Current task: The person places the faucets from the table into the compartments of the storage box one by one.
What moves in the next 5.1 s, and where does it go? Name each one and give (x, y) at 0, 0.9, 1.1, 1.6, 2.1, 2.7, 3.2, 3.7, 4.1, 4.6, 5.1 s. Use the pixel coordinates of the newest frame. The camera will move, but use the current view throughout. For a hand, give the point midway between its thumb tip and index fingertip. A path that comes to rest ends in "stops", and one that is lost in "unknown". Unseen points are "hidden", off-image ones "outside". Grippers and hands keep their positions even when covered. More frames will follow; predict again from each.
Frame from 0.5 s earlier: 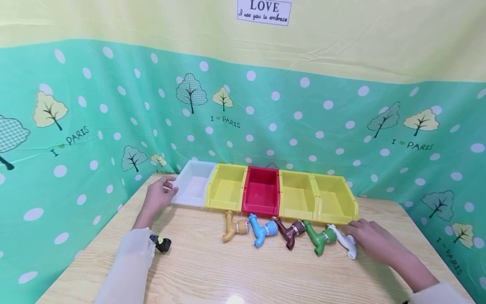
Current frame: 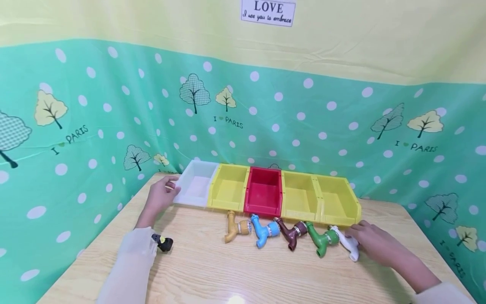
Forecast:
white faucet: (350, 244) (352, 247) (352, 243) (343, 227) (338, 211) (327, 200) (327, 206) stops
right hand: (350, 245) (355, 252) (353, 248) (346, 231) (342, 216) (331, 204) (327, 209) (327, 209) (330, 208) (328, 223) (324, 240)

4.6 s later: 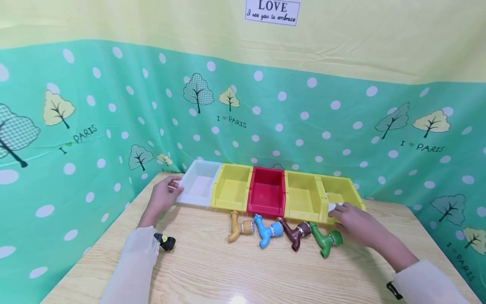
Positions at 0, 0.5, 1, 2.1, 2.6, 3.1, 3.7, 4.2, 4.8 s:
green faucet: (326, 241) (326, 241) (322, 241) (327, 243) (327, 244) (326, 238) (315, 218) (304, 203) (296, 195)
right hand: (332, 223) (328, 241) (324, 245) (332, 252) (331, 253) (331, 245) (320, 225) (307, 209) (298, 199)

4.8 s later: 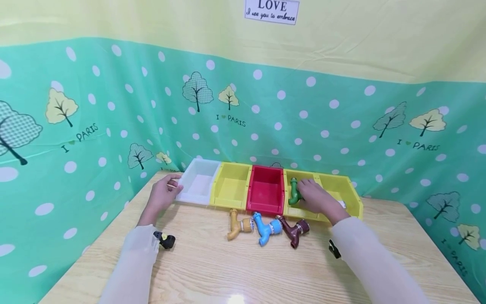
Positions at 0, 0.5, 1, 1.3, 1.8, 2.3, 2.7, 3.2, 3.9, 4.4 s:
right hand: (297, 197) (295, 197) (295, 199) (296, 199) (299, 200) (301, 208) (299, 222) (295, 232) (291, 238) (291, 240)

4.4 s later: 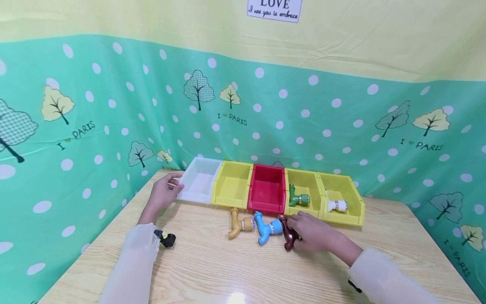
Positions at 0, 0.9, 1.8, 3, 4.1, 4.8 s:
dark brown faucet: (289, 234) (292, 232) (283, 210) (263, 190) (260, 188) (259, 194)
right hand: (292, 240) (294, 238) (284, 217) (265, 195) (260, 193) (260, 199)

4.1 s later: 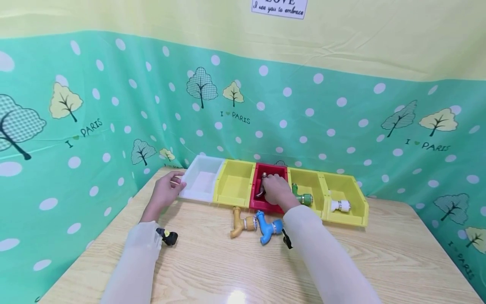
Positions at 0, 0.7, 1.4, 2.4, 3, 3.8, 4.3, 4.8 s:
right hand: (263, 192) (263, 199) (266, 195) (296, 191) (328, 192) (365, 195) (371, 203) (370, 206)

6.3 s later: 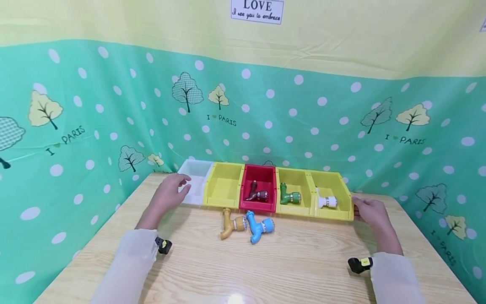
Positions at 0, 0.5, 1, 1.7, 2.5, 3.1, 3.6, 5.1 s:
tan orange faucet: (231, 224) (231, 224) (231, 224) (235, 225) (238, 226) (234, 215) (228, 196) (230, 184)
left hand: (186, 184) (209, 206) (228, 224) (232, 238) (231, 243) (226, 229) (219, 209) (224, 194)

